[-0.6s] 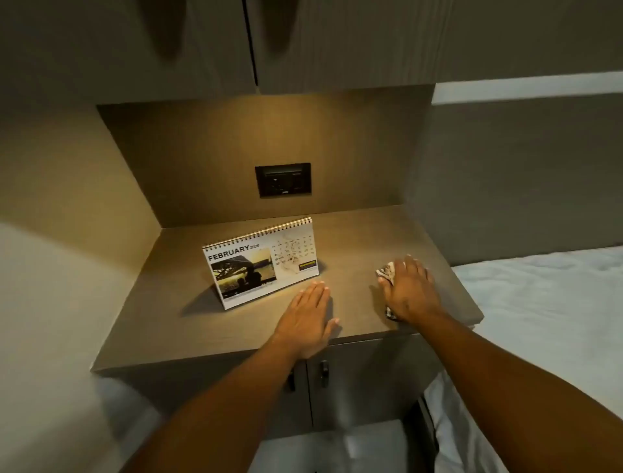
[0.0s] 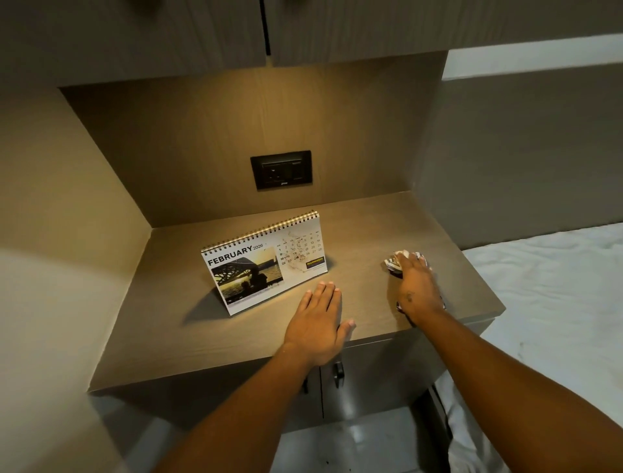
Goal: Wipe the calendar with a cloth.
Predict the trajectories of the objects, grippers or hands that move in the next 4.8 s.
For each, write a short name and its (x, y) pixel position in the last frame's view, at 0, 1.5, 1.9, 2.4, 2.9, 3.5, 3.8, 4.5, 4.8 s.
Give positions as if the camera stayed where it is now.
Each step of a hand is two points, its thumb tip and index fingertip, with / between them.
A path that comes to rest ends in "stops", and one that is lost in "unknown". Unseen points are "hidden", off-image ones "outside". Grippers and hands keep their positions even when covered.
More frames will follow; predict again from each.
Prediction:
checkered cloth: (404, 275) (283, 235) (292, 235) (287, 244) (267, 262) (271, 248) (294, 233) (286, 242) (274, 250)
left hand: (352, 318)/(337, 285) (266, 237)/(258, 230) (266, 237)/(257, 232) (265, 236)/(258, 229) stops
right hand: (404, 294)/(400, 254) (290, 245)/(309, 225) (300, 246)/(317, 225) (297, 255)/(314, 233) (274, 273)/(294, 251) (281, 256)/(296, 237) (298, 242)/(315, 227) (291, 249)/(306, 233) (282, 259)/(296, 242)

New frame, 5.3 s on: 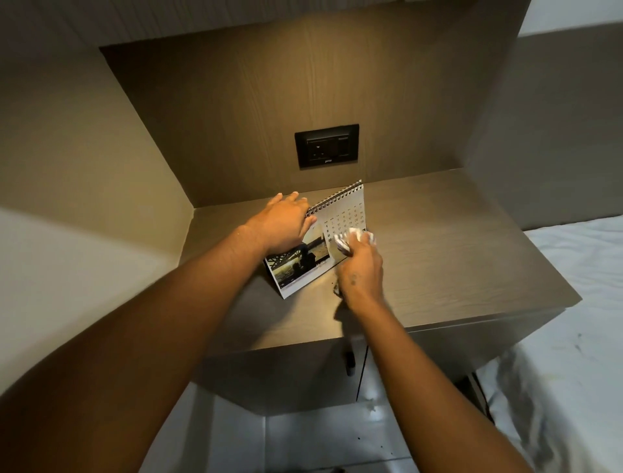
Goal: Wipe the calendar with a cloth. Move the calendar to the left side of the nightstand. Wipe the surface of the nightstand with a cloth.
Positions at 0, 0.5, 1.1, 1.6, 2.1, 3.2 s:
spiral-bound desk calendar: (315, 238) (318, 239) (289, 234) (231, 220) (226, 217) (225, 220)
checkered cloth: (350, 249) (369, 295) (369, 295) (369, 295) (369, 295) (479, 259)
left hand: (314, 219)/(305, 202) (319, 213)/(295, 176) (235, 203)/(235, 232) (173, 189)/(182, 209) (170, 192)/(158, 213) (348, 272)/(334, 250)
right hand: (348, 256)/(350, 235) (356, 244)/(367, 228) (322, 185)/(326, 200) (263, 177)/(269, 188) (271, 179)/(296, 188) (464, 281)/(456, 241)

